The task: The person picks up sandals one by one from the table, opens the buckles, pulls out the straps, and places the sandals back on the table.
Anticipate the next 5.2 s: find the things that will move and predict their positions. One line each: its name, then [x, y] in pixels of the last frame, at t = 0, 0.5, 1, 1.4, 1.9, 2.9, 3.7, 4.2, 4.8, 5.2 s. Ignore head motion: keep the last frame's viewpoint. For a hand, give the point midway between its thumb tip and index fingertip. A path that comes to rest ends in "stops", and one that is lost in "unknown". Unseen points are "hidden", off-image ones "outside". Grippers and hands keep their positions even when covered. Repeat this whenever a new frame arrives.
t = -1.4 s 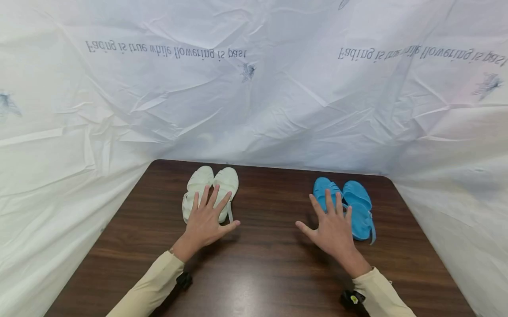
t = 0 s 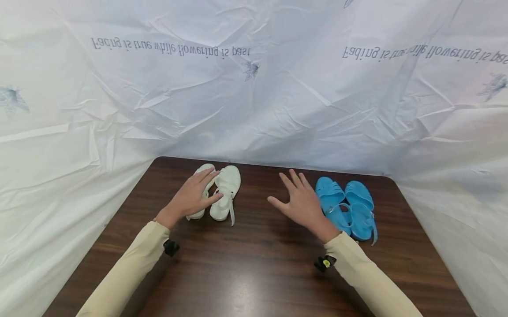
white sandal: [226, 191] [226, 191] [226, 191] [226, 191] [224, 191] [229, 192] [254, 197] [265, 219] [268, 238] [268, 241]
left hand: [220, 184] [218, 186] [222, 190] [220, 192] [219, 196] [225, 190] [249, 198] [262, 219] [264, 239] [264, 243]
right hand: [277, 187] [247, 190] [235, 194] [229, 194] [229, 196] [237, 192] [265, 201] [278, 225] [281, 244] [281, 250]

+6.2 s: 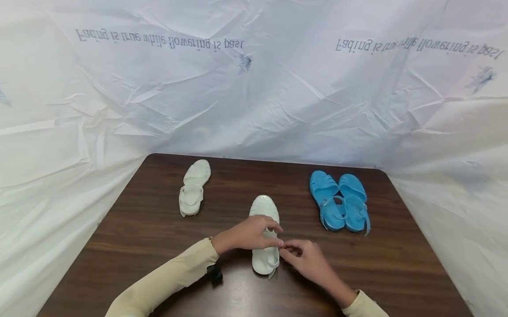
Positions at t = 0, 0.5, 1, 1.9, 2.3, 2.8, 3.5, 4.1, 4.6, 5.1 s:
left hand: [284, 240] [277, 245] [276, 250] stops

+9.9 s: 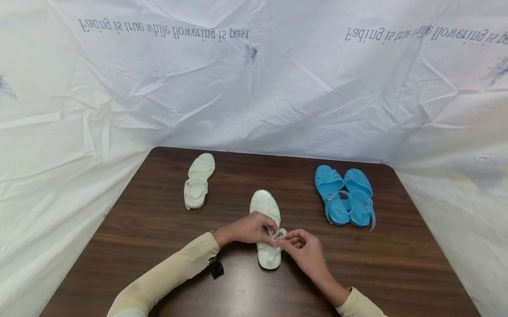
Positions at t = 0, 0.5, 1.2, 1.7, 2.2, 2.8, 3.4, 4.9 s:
left hand: [280, 246] [278, 247] [280, 245] [281, 240] [277, 231] [273, 229] [273, 232] [271, 234]
right hand: [283, 242] [280, 239] [291, 245] [300, 258] [295, 244] [278, 235] [274, 241] [276, 239]

